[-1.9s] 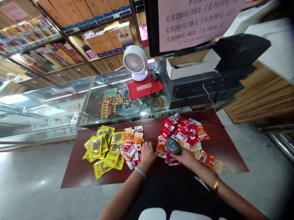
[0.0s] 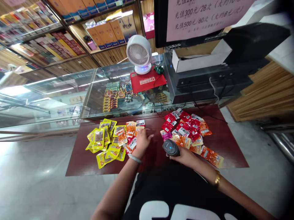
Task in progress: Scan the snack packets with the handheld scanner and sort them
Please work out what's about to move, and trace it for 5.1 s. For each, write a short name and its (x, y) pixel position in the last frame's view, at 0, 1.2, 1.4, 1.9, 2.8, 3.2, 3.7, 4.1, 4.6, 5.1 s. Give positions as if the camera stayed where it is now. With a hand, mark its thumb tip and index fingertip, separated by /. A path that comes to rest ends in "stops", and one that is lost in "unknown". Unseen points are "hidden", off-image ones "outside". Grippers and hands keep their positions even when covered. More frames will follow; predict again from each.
handheld barcode scanner: (170, 148) (178, 144) (177, 144) (173, 145) (181, 137) (178, 143) (170, 150) (174, 144) (179, 138) (181, 139)
pink snack packet: (166, 135) (164, 139) (164, 140) (164, 138) (132, 135) stops
pink snack packet: hidden hidden hidden hidden (170, 144) (161, 143) (156, 138) (133, 136) (136, 134) (136, 134)
left hand: (151, 135)/(148, 130) (165, 146)/(162, 147) (167, 146)/(165, 150) (160, 139)/(161, 140) (168, 140)/(170, 136) (162, 137)/(161, 138) (155, 132)/(153, 136) (131, 132)/(128, 133) (167, 121)/(165, 117) (169, 122)/(168, 121)
right hand: (170, 158)/(169, 150) (175, 152)/(175, 145) (175, 153)/(174, 146) (172, 155)/(170, 148) (178, 144)/(177, 140) (175, 152)/(174, 144) (170, 160)/(167, 152) unknown

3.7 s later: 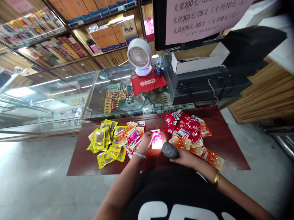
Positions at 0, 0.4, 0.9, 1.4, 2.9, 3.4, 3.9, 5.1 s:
handheld barcode scanner: (170, 150) (174, 145) (179, 139) (181, 140) (176, 149) (170, 149) hidden (176, 148)
pink snack packet: (156, 139) (133, 137) (136, 135) stops
red snack packet: (170, 119) (170, 119) (171, 118) (172, 123) (119, 130) (119, 130) hidden hidden
red snack packet: (169, 128) (169, 128) (169, 128) (169, 128) (164, 133) (157, 136) (120, 131) (125, 136)
orange snack packet: hidden hidden hidden hidden hidden (177, 141) (177, 141) (163, 133)
left hand: (155, 133)/(153, 137) (131, 132)/(128, 134) (168, 122)/(166, 118) (170, 123)/(168, 122) (163, 134)/(160, 131) (156, 134)/(152, 133) (130, 133)/(125, 131) (160, 134)/(161, 136)

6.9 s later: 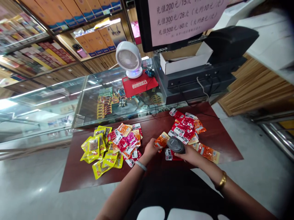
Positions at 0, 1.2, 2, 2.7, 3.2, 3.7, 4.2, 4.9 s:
handheld barcode scanner: (176, 145) (181, 150) (174, 149) (187, 144) (181, 140) (166, 141) (164, 136) (183, 135)
orange snack packet: (162, 141) (128, 144) (128, 144) (128, 144) (128, 144) (128, 144) hidden hidden
red snack packet: (172, 155) (165, 145) (126, 143) (121, 144) (121, 144) (121, 144) hidden hidden
red snack packet: hidden hidden (175, 132) (177, 132) (169, 140) (157, 141) (131, 133) hidden
left hand: (162, 148)/(157, 143) (165, 152)/(161, 147) (131, 146)/(125, 145) (173, 133)/(168, 130) (165, 142)/(164, 140) (153, 146)/(151, 144) (134, 136)/(129, 133) (168, 121)/(168, 116)
right hand: (174, 155)/(172, 145) (180, 158)/(179, 153) (174, 159)/(171, 150) (184, 152)/(183, 144) (179, 148)/(178, 142) (165, 150)/(164, 143) (164, 145)/(163, 140) (181, 141)/(181, 139)

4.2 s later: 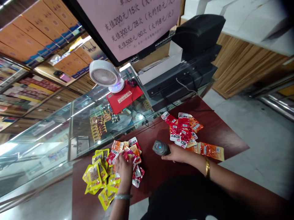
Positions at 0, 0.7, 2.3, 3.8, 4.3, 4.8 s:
handheld barcode scanner: (161, 148) (182, 140) (176, 149) (176, 156) (198, 150) (189, 148)
red snack packet: (168, 119) (168, 121) (124, 159) hidden hidden hidden
red snack packet: hidden (171, 136) (171, 136) (127, 159) (125, 161) hidden
red snack packet: hidden hidden (184, 140) (184, 140) (186, 139) (176, 143)
left hand: (132, 154)/(127, 152) (164, 127)/(163, 122) (128, 163)/(120, 162) (131, 165)/(119, 165) (182, 142)/(176, 137) (175, 149)/(169, 144)
right hand: (162, 159)/(162, 152) (180, 148)/(181, 145) (176, 160)/(177, 155) (177, 168)/(175, 157) (195, 158)/(194, 152) (187, 156)/(187, 152)

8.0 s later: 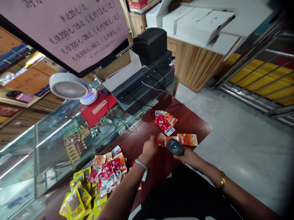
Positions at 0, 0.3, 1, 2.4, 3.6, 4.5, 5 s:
handheld barcode scanner: (175, 147) (165, 153) (176, 157) (187, 153) (149, 165) (168, 140) (156, 151)
orange snack packet: (161, 139) (152, 149) (133, 169) hidden hidden hidden hidden
orange snack packet: (172, 140) (172, 140) (170, 142) (133, 168) hidden hidden hidden
orange snack packet: (187, 139) (187, 139) (187, 139) (187, 139) (137, 166) (144, 157) (144, 157)
red snack packet: (159, 117) (159, 117) (159, 117) (159, 117) (159, 117) (154, 124) (137, 146)
left hand: (159, 145)/(155, 139) (153, 154)/(148, 147) (164, 145)/(161, 136) (175, 143)/(173, 133) (136, 168)/(133, 160) (155, 126)/(153, 125) (138, 149)/(135, 147)
right hand: (174, 156)/(172, 150) (164, 163)/(162, 154) (177, 168)/(174, 158) (186, 163)/(184, 157) (153, 180)/(149, 167) (166, 149)/(167, 144) (158, 162)/(155, 153)

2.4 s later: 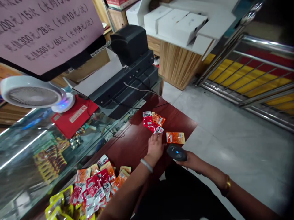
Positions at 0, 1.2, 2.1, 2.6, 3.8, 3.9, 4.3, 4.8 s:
handheld barcode scanner: (176, 153) (140, 172) (157, 141) (146, 155) (145, 152) (141, 156) (146, 157) (167, 141)
orange snack packet: (175, 137) (128, 174) (135, 162) (135, 162) (135, 162) (135, 162) (135, 162) hidden
red snack packet: (147, 119) (147, 119) (142, 127) (126, 152) hidden hidden hidden hidden
red snack packet: (156, 128) (156, 128) (156, 128) (156, 128) (134, 149) (131, 153) (99, 165) hidden
left hand: (164, 144)/(162, 133) (126, 177)/(122, 168) (144, 128)/(141, 128) (127, 155)/(124, 153) (136, 152)/(133, 146) (132, 156)/(129, 150) (111, 168)/(108, 159) (155, 119)/(160, 114)
right hand: (176, 163)/(174, 157) (144, 187)/(140, 173) (156, 151)/(156, 146) (148, 167)/(145, 158) (146, 162)/(146, 156) (143, 168)/(140, 160) (149, 169)/(144, 158) (166, 148)/(166, 146)

